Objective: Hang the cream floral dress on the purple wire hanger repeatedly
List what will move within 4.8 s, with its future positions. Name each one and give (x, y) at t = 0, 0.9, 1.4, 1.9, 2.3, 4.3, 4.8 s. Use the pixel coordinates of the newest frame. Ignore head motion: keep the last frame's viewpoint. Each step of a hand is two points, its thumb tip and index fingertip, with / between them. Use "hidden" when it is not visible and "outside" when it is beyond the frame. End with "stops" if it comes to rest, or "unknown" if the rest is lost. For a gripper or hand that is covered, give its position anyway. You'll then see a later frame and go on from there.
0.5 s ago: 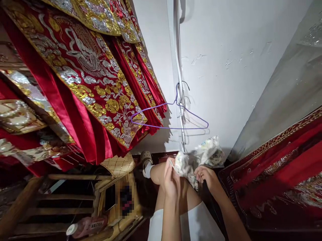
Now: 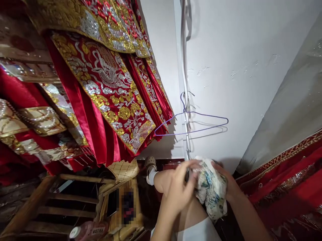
cream floral dress: (210, 187) (188, 160) (197, 160) (196, 162) (202, 157) (189, 158) (187, 152)
purple wire hanger: (189, 122) (189, 122) (189, 122) (207, 124) (200, 121) (199, 123) (187, 124)
left hand: (199, 174)/(200, 161) (159, 156)/(157, 158) (161, 152)/(164, 156) (163, 134)/(166, 132) (164, 128)/(168, 125) (164, 142)/(181, 142) (180, 168)/(177, 160)
right hand: (209, 164)/(200, 168) (202, 140)/(198, 138) (217, 140)/(216, 141) (212, 144)/(213, 147) (228, 136)/(229, 118) (225, 140)/(226, 120) (197, 165)/(193, 146)

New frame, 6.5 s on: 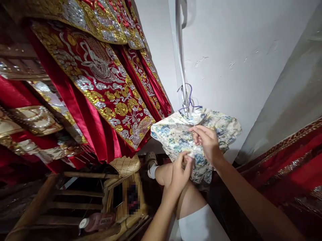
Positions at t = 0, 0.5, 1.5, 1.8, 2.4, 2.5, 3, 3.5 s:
cream floral dress: (194, 142) (198, 145) (194, 168) (204, 175) (219, 160) (224, 158) (204, 161) (186, 153)
left hand: (191, 159)/(192, 155) (197, 128)/(200, 127) (172, 164)/(174, 163) (211, 177)/(215, 179) (190, 168)/(187, 177) (188, 164)/(188, 168) (194, 156)/(189, 158) (166, 151)/(161, 152)
right hand: (193, 127)/(191, 132) (201, 125)/(198, 132) (198, 173)/(197, 182) (213, 159)/(196, 166) (228, 134)/(228, 133) (226, 135)/(226, 132) (209, 131)/(208, 126) (200, 128)/(200, 131)

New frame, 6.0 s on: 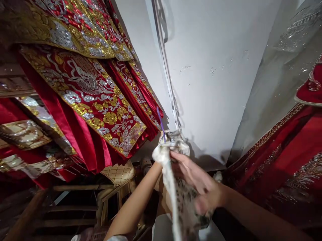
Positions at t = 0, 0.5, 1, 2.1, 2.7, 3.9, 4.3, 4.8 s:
cream floral dress: (180, 184) (178, 147) (171, 153) (180, 143) (182, 147) (174, 143) (182, 151) (189, 171)
right hand: (201, 207)/(174, 151) (205, 176)/(197, 165) (185, 168)/(189, 176) (187, 172)/(192, 181) (171, 123)/(172, 129) (183, 161)/(184, 168) (196, 168)/(200, 178) (192, 156)/(186, 166)

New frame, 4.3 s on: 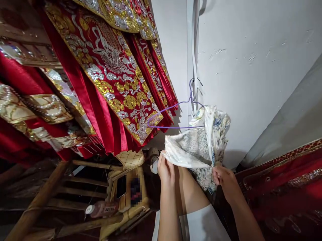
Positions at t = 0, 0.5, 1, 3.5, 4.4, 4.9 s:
cream floral dress: (199, 147) (207, 170) (207, 169) (200, 143) (189, 196) (175, 195)
purple wire hanger: (184, 114) (184, 114) (184, 114) (194, 109) (158, 152) (171, 160)
left hand: (165, 152)/(166, 152) (209, 168)/(214, 173) (194, 148)/(199, 156) (154, 116)/(164, 116) (175, 118)/(177, 116) (186, 135)/(178, 126)
right hand: (213, 167)/(216, 178) (211, 154)/(201, 163) (198, 158)/(199, 157) (247, 113)/(226, 120) (197, 159)/(188, 133) (207, 154)/(200, 133)

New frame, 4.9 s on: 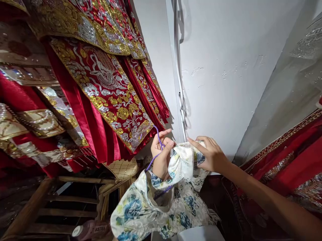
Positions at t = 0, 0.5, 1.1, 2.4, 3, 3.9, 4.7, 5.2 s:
cream floral dress: (166, 197) (188, 149) (184, 150) (174, 148) (191, 142) (188, 144) (196, 156) (206, 177)
purple wire hanger: (160, 164) (191, 123) (184, 119) stops
left hand: (173, 141)/(167, 133) (160, 149)/(171, 146) (182, 171)/(176, 163) (173, 176)/(161, 172) (190, 172)/(190, 178) (183, 126)/(184, 126) (165, 162)/(167, 161) (211, 182)/(218, 185)
right hand: (195, 157)/(187, 138) (215, 136)/(219, 117) (215, 142)/(224, 130) (189, 165)/(192, 173) (189, 157)/(189, 163) (187, 129)/(187, 135) (207, 174)/(210, 184) unknown

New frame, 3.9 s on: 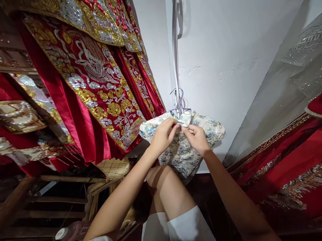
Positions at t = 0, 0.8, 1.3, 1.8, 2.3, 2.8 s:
cream floral dress: (182, 144) (190, 156) (198, 177) (192, 173) (175, 155) (179, 152)
left hand: (177, 125)/(179, 126) (158, 162)/(160, 161) (203, 182)/(209, 185) (186, 158)/(185, 167) (150, 159)/(149, 160) (147, 131)/(150, 133)
right hand: (181, 129)/(181, 135) (199, 173)/(201, 183) unknown

